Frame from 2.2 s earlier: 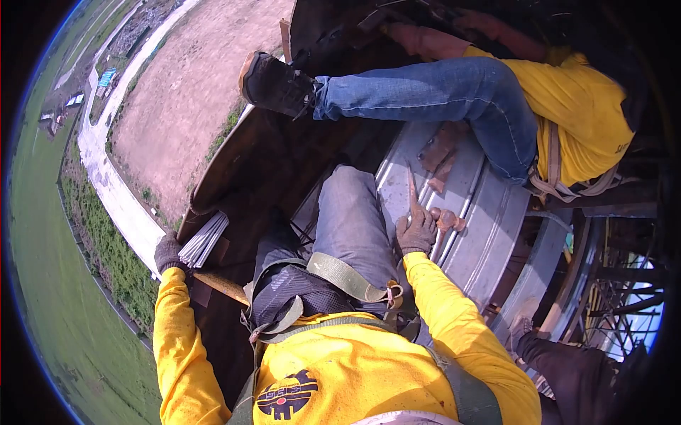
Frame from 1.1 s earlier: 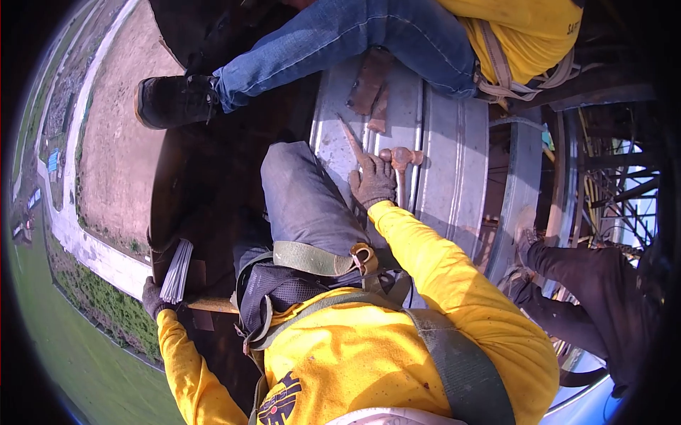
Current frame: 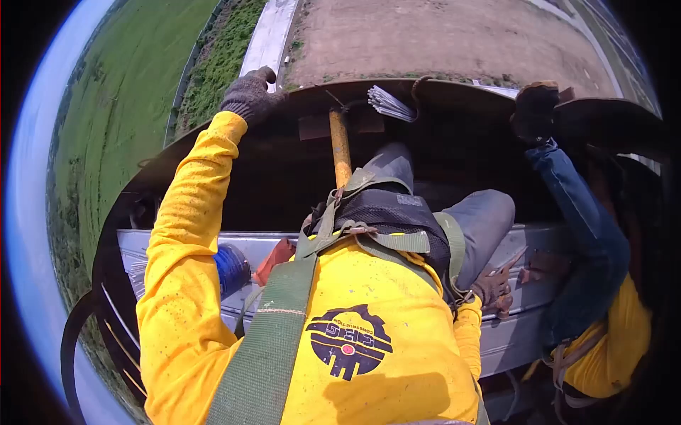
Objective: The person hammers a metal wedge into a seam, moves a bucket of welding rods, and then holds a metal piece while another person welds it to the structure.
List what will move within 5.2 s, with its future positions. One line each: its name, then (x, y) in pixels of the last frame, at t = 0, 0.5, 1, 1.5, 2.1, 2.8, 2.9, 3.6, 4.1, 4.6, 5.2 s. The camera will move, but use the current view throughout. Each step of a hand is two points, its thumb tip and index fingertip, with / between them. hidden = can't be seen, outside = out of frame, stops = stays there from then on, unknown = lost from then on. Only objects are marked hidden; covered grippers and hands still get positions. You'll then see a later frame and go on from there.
rusty pointed steel wedge: hidden hidden hidden hidden (147, 240) (169, 203) (129, 264) hidden hidden hidden hidden
left hand: (285, 94)/(269, 78) (171, 236)/(168, 240) (184, 291)/(178, 289) (191, 278)/(185, 266) (111, 265)/(100, 244) (131, 224)/(120, 200) (110, 290)/(95, 272) (192, 301)/(186, 292) (189, 276)/(179, 271) (204, 274)/(198, 271) (156, 294)/(147, 287)
right hand: (490, 269)/(502, 276) (471, 229)/(489, 225) (476, 235)/(492, 230) unknown

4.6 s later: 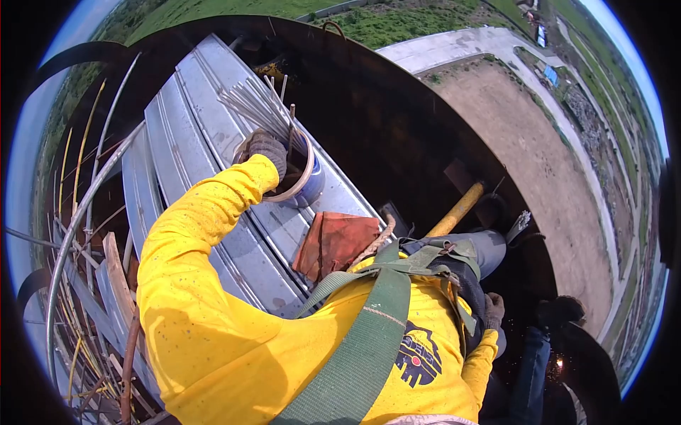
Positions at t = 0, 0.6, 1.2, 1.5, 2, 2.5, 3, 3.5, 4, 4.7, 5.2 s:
thick rusty steel wedge: hidden (282, 153) (507, 268) (525, 302) (527, 305) (477, 261) stops
left hand: (274, 160)/(270, 151) (260, 130)/(257, 111) (521, 258)/(506, 250) (529, 299)/(527, 293) (535, 305)/(533, 307) (469, 266)/(472, 257) (478, 275)/(473, 261) stops
right hand: (484, 296)/(488, 295) (483, 298)/(487, 297) (491, 305)/(523, 292) (511, 316)/(504, 312) (501, 321)/(504, 317) (507, 340)/(505, 337) stops

